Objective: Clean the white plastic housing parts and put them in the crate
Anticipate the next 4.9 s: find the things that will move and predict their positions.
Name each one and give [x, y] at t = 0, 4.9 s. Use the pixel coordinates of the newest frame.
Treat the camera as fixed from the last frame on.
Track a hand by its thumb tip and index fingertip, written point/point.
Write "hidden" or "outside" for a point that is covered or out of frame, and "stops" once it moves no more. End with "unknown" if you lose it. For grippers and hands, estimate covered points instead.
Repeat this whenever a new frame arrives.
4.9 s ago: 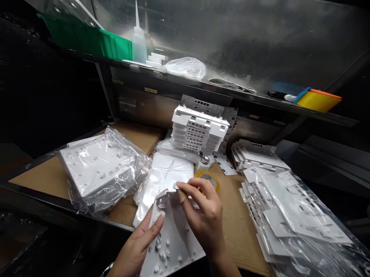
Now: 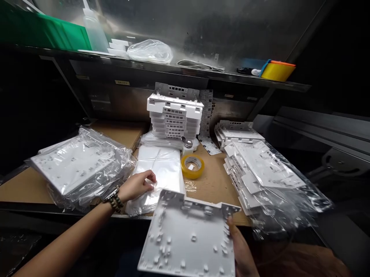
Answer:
white plastic housing panel: [190, 237] [72, 151]
white plastic housing panel: [175, 104] [174, 173]
clear plastic bag: [159, 177] [78, 155]
left hand: [156, 186]/[155, 182] [111, 188]/[149, 190]
right hand: [227, 218]/[213, 215] [212, 188]/[213, 177]

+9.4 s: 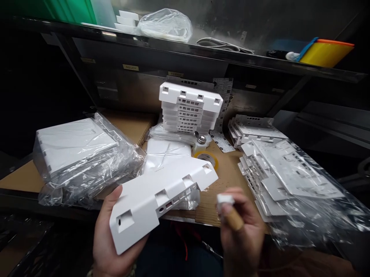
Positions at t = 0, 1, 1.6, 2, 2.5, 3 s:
white plastic housing panel: [162, 196] [168, 199] [174, 201] [178, 203] [165, 195] [164, 197]
small white cleaning sponge: [224, 202] [229, 186] [241, 188] [239, 189] [228, 185] [176, 202]
left hand: [126, 192]/[136, 183] [95, 198]/[144, 178] [167, 210]/[161, 202] [172, 213]/[168, 208] [157, 213]/[164, 203] [156, 219]/[169, 208]
right hand: [220, 201]/[222, 201] [228, 184]/[222, 183] [244, 186]/[239, 186] [241, 188]/[235, 190] [224, 188]/[226, 184] [183, 201]/[178, 199]

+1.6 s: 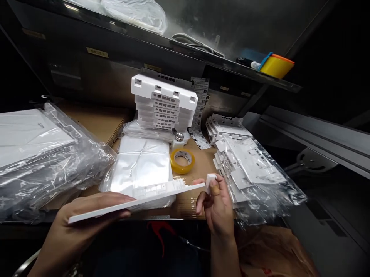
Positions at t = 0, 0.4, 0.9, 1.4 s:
white plastic housing panel: [142, 200] [148, 202] [133, 196] [132, 198]
small white cleaning sponge: [210, 182] [208, 183] [198, 179] [144, 201]
left hand: [132, 211]/[127, 203] [138, 213]/[134, 209] [123, 216]/[130, 204] [121, 223]/[135, 209]
right hand: [212, 180]/[209, 180] [210, 181]/[206, 184] [195, 182]/[197, 179] [152, 199]/[146, 197]

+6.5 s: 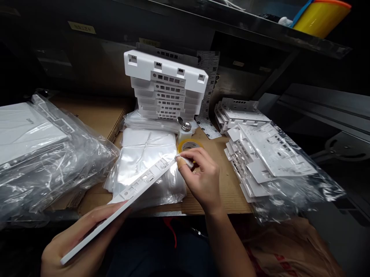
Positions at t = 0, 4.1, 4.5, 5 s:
small white cleaning sponge: [186, 162] [195, 189] [197, 187] [207, 174]
right hand: [183, 159]/[179, 158] [188, 190]/[185, 187] [189, 190]/[187, 184] [199, 177]/[202, 172]

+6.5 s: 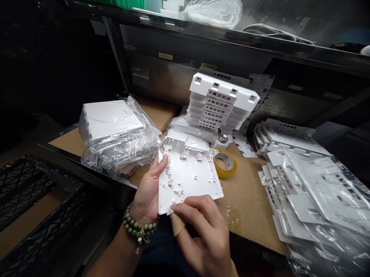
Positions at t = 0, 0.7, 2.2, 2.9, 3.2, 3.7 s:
white plastic housing panel: [186, 173] [166, 175] [176, 200] [190, 215] [187, 219] [88, 228]
small white cleaning sponge: [171, 212] [228, 190] [234, 170] hidden hidden hidden
left hand: [170, 155]/[170, 146] [135, 153]/[157, 144] [147, 177]/[148, 164] [190, 185]/[178, 166] [186, 186]/[175, 167] [66, 232]/[87, 214]
right hand: [175, 213]/[169, 209] [233, 197]/[229, 192] [240, 172]/[237, 168] [196, 168]/[191, 164] [196, 168]/[191, 164] [209, 187]/[211, 192]

